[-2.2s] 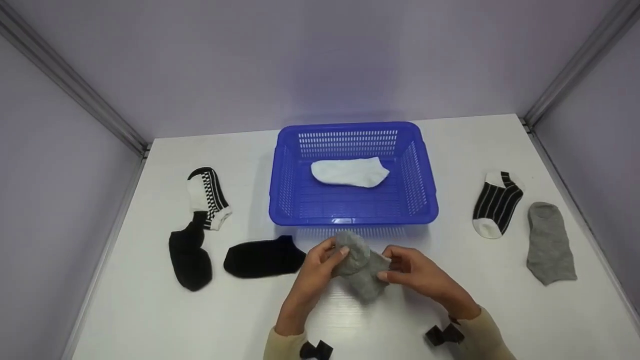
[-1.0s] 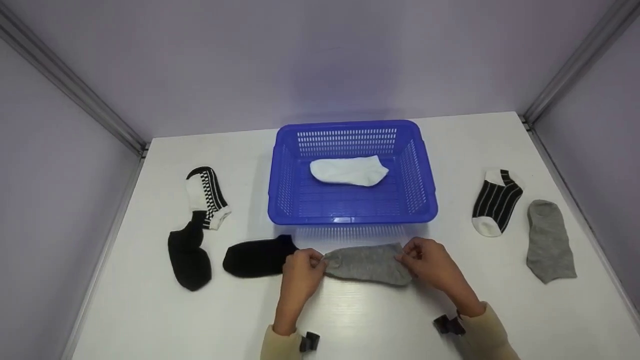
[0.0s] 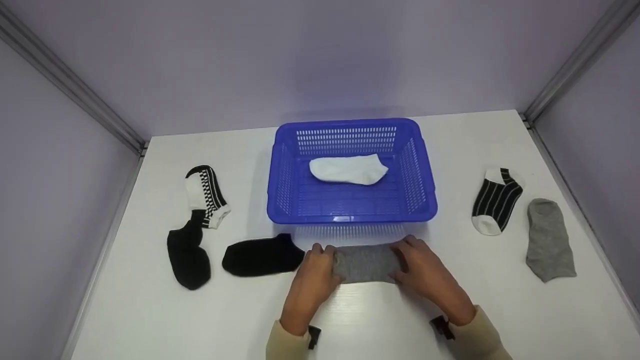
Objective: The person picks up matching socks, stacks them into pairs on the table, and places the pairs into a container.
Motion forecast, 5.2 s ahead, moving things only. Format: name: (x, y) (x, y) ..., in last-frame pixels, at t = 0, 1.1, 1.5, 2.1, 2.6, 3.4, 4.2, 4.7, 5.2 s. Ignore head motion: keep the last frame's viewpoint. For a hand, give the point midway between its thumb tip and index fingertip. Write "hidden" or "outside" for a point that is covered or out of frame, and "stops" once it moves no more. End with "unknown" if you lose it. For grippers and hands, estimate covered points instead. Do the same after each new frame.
gray ankle sock: (549, 240) (549, 240) (549, 240) (549, 240) (549, 230) (491, 274) (474, 271) (441, 265) (393, 270)
left hand: (336, 264) (334, 265) (355, 258) (408, 254) (447, 252) (463, 242) (471, 260) (437, 252) (390, 253)
right hand: (392, 255) (389, 258) (404, 249) (492, 231) (526, 248) (501, 281) (490, 243) (457, 232) (413, 249)

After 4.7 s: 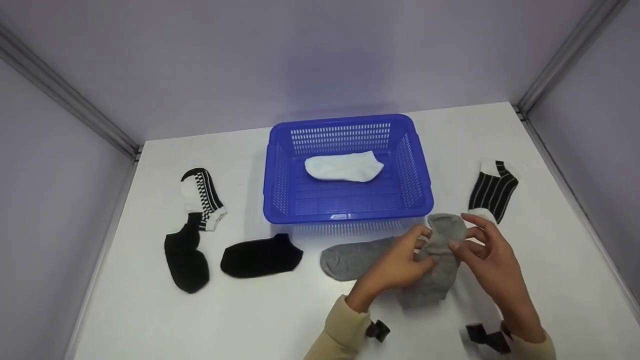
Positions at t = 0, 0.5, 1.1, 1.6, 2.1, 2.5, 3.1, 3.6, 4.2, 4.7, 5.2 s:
gray ankle sock: (438, 260) (390, 267) (379, 266) (378, 266) (378, 266) (378, 259) (371, 257) (368, 261) (371, 260) (365, 259) (370, 257)
left hand: (435, 247) (388, 249) (355, 247) (359, 276) (355, 277) (349, 267) (345, 258) (335, 246) (335, 247) (328, 247) (354, 255)
right hand: (453, 227) (410, 245) (412, 254) (420, 255) (415, 258) (414, 251) (410, 244) (401, 243) (406, 242) (406, 244) (403, 247)

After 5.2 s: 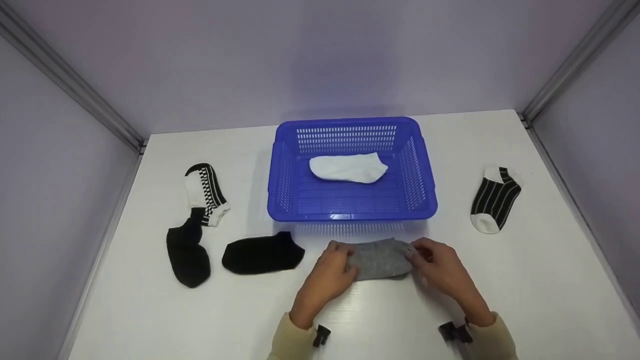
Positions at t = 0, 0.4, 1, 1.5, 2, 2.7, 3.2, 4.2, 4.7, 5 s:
left hand: (357, 255) (372, 251) (376, 250) (366, 242) (343, 245) (331, 255) (331, 259) (328, 246) (340, 254) (332, 256)
right hand: (405, 249) (398, 248) (388, 242) (391, 248) (401, 243) (400, 252) (394, 244) (395, 248) (400, 238) (400, 237)

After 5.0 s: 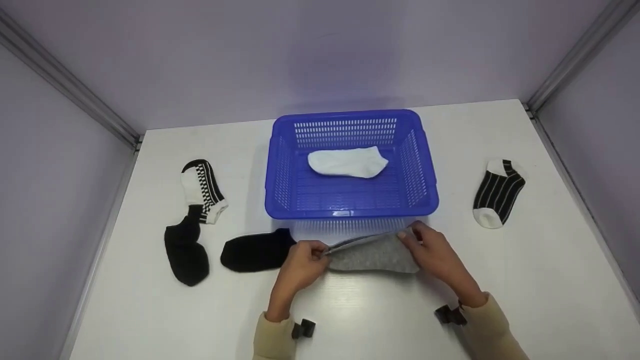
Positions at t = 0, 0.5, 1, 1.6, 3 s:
gray ankle sock: (372, 252) (371, 254) (372, 217) (358, 164) (352, 163)
gray ankle sock: (372, 255) (371, 254) (372, 219) (358, 165) (352, 163)
left hand: (332, 253) (342, 252) (336, 216) (321, 165) (319, 158)
right hand: (401, 232) (400, 241) (404, 205) (392, 154) (380, 153)

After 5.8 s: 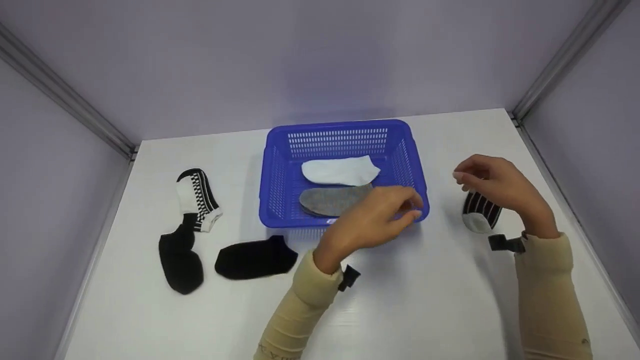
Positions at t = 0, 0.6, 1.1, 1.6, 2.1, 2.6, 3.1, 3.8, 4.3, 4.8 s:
black pinstriped sock with white toe and heel: (482, 207) (482, 207) (483, 204) (478, 220) (466, 232) (434, 255) (374, 276) (363, 281) (361, 277) (358, 268)
left hand: (421, 211) (463, 254) (471, 247) (454, 226) (439, 234) (404, 245) (342, 260) (346, 282) (333, 274) (328, 273)
right hand: (454, 175) (482, 171) (482, 183) (502, 190) (483, 219) (459, 238) (406, 265) (390, 280) (387, 284) (390, 270)

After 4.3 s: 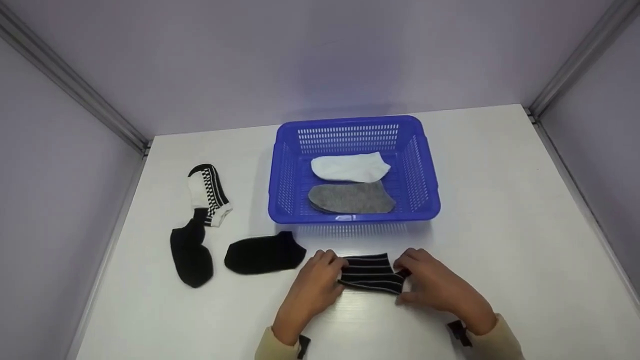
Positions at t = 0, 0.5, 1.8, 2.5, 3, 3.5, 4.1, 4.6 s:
left hand: (342, 271) (336, 269) (338, 244) (347, 266) (344, 267) (316, 257) (209, 195) (199, 176)
right hand: (396, 282) (400, 267) (400, 246) (393, 268) (394, 266) (360, 260) (257, 258) (220, 235)

